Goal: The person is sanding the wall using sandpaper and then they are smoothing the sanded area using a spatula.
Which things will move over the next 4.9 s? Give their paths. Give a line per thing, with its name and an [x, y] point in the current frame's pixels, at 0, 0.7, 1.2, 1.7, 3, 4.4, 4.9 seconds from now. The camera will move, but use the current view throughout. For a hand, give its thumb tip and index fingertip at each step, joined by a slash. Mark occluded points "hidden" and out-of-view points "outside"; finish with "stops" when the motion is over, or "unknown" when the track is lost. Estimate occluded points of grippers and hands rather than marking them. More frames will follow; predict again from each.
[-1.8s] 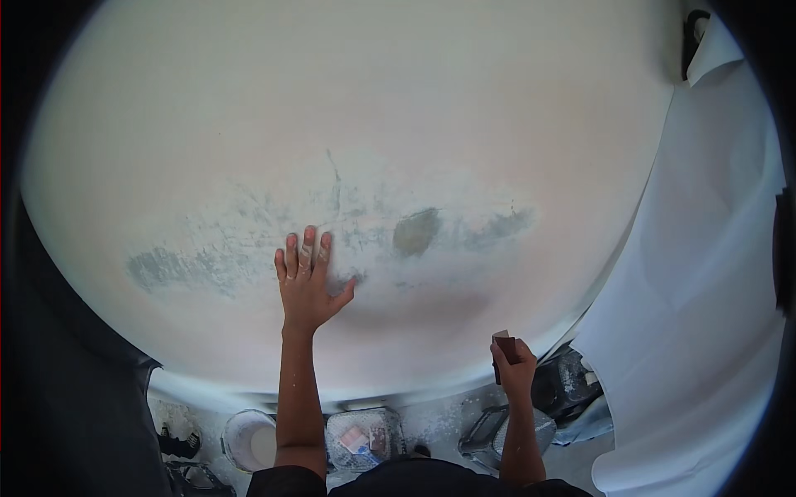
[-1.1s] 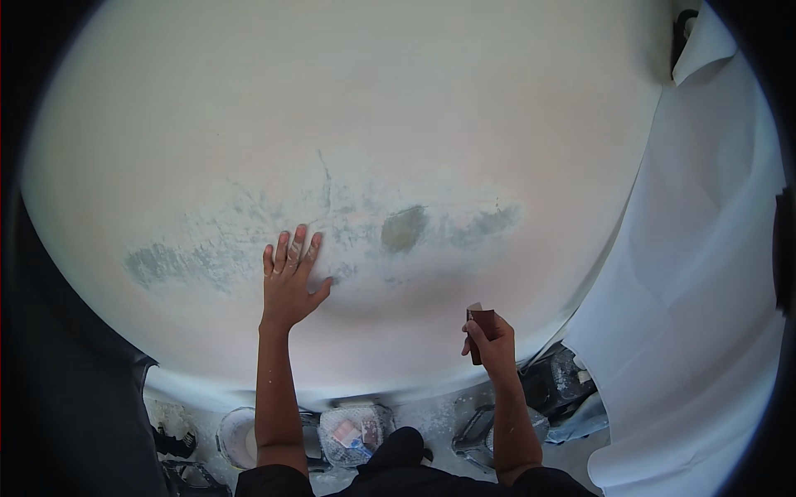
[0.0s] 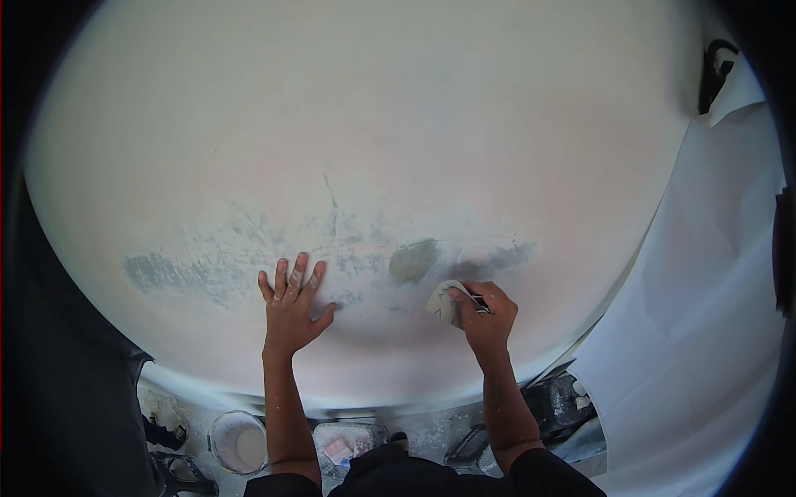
reddish-brown sandpaper with beige backing: [448, 302] [415, 292] [433, 275] [436, 276] [442, 281] [415, 297] [407, 299]
right hand: [455, 292]/[461, 288] [420, 279]/[433, 284] [437, 260]/[456, 276] [444, 259]/[461, 270] [442, 271]/[458, 287] [431, 278]/[444, 292] [428, 272]/[447, 289]

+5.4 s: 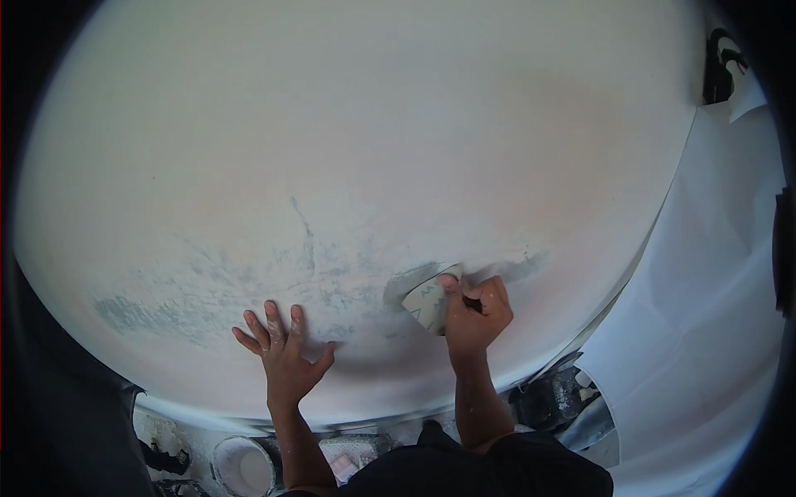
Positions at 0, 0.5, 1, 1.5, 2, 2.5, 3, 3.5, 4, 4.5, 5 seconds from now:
reddish-brown sandpaper with beige backing: [429, 301] [427, 298] [400, 332] [421, 303] [426, 299] [406, 326] [406, 319] [432, 295] [404, 346] [492, 346] [490, 350]
right hand: [436, 282]/[457, 302] [428, 285]/[451, 305] [409, 305]/[431, 319] [430, 286]/[450, 296] [432, 284]/[457, 302] [424, 290]/[447, 307] [425, 291]/[444, 307] [436, 280]/[459, 297] [412, 322]/[434, 332] [479, 326]/[463, 332] [487, 318]/[471, 329]

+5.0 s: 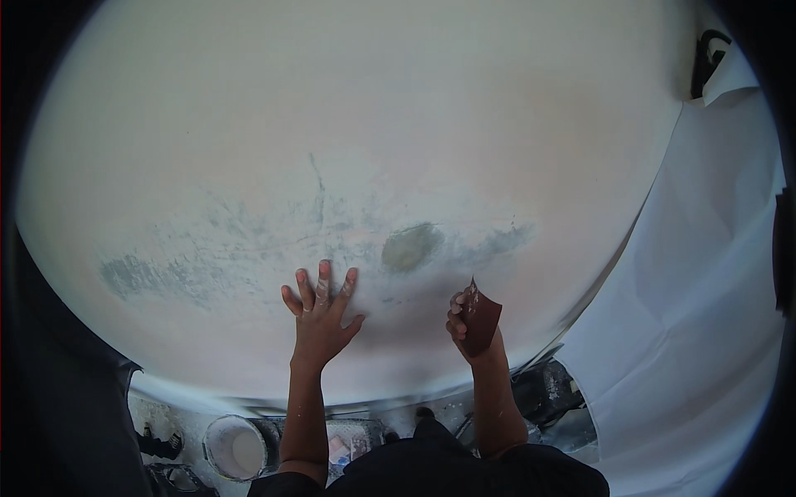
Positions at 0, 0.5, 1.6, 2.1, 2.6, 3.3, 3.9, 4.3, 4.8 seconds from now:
reddish-brown sandpaper with beige backing: [480, 318] [423, 280] [422, 287] [415, 305] [496, 316] [415, 289] [421, 286] [422, 277] [432, 270]
right hand: [478, 288]/[463, 297] [429, 263]/[448, 270] [437, 265]/[451, 274] [430, 279]/[449, 287] [483, 291]/[475, 292] [436, 266]/[450, 277] [434, 264]/[448, 271] stops

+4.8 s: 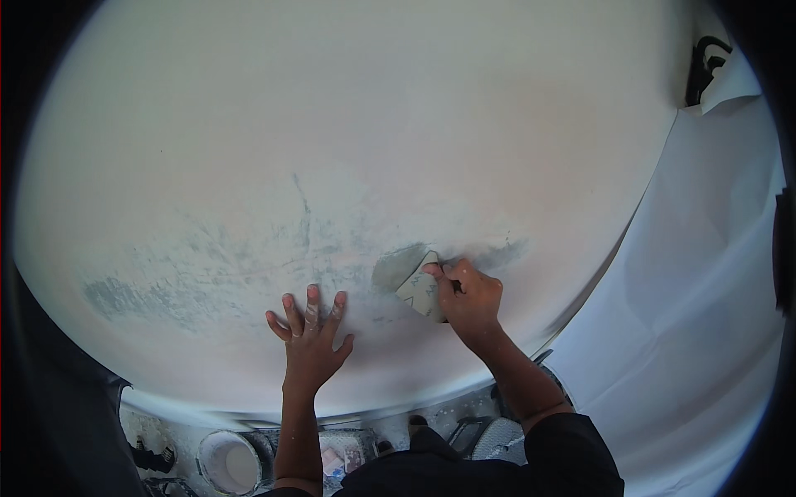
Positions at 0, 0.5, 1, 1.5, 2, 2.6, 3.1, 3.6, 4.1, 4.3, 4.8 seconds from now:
reddish-brown sandpaper with beige backing: [422, 288] [432, 287] [417, 301] [398, 313] [409, 292] [406, 339] [396, 351] [396, 354] [398, 347] [403, 334] [493, 342]
right hand: [422, 277]/[440, 286] [427, 276]/[448, 286] [424, 282]/[443, 291] [416, 285]/[432, 298] [419, 275]/[439, 286] [412, 323]/[427, 321] [381, 334]/[411, 273] [386, 334]/[413, 275] [385, 327]/[406, 273] [386, 327]/[406, 271] [497, 315]/[424, 284]

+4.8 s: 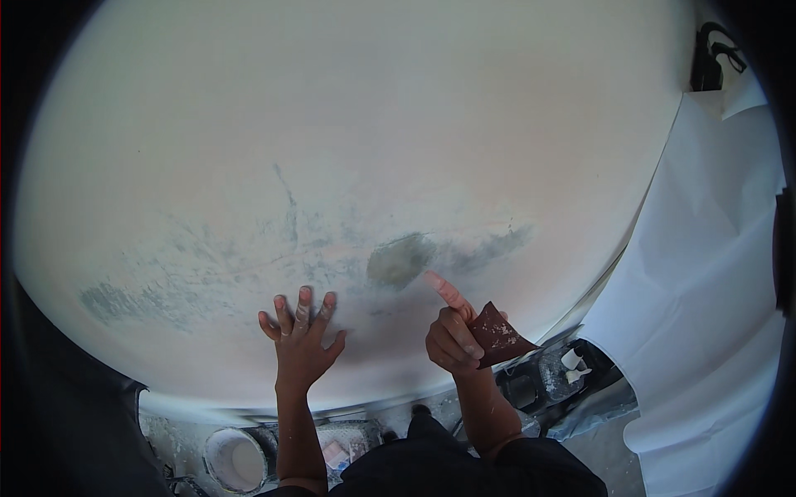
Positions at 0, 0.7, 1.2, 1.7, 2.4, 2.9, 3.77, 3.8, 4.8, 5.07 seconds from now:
reddish-brown sandpaper with beige backing: [498, 337] [408, 370] [397, 355] [402, 317] [379, 301] [377, 296] [360, 305] [364, 305] [379, 287] [381, 283]
right hand: [502, 308]/[424, 276] [403, 338]/[410, 313] [391, 336]/[396, 286] [405, 298]/[418, 294] [391, 274]/[422, 294] [395, 269]/[421, 293] [373, 287]/[399, 309] [381, 280]/[407, 304] [381, 274]/[409, 298] [386, 268]/[414, 291]

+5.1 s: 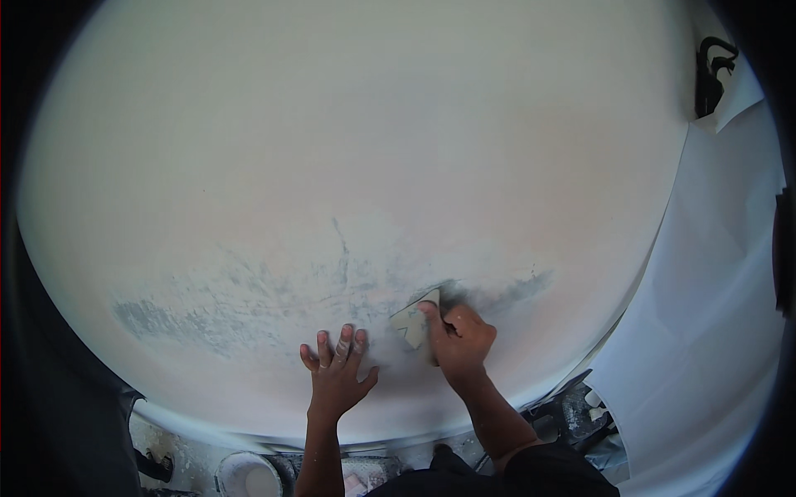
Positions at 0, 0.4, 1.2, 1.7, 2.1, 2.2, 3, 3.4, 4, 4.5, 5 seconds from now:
reddish-brown sandpaper with beige backing: [415, 323] [418, 329] [426, 332] [434, 322] [424, 337] [423, 337] [407, 363] [422, 344] [445, 367] [500, 359] [474, 376]
right hand: [421, 310]/[445, 331] [419, 315]/[446, 334] [431, 311]/[456, 329] [433, 314]/[454, 330] [421, 328]/[443, 342] [421, 326]/[442, 339] [416, 343]/[433, 355] [425, 332]/[445, 344] [449, 347]/[461, 364] [491, 348]/[481, 360] [468, 361]/[459, 387]

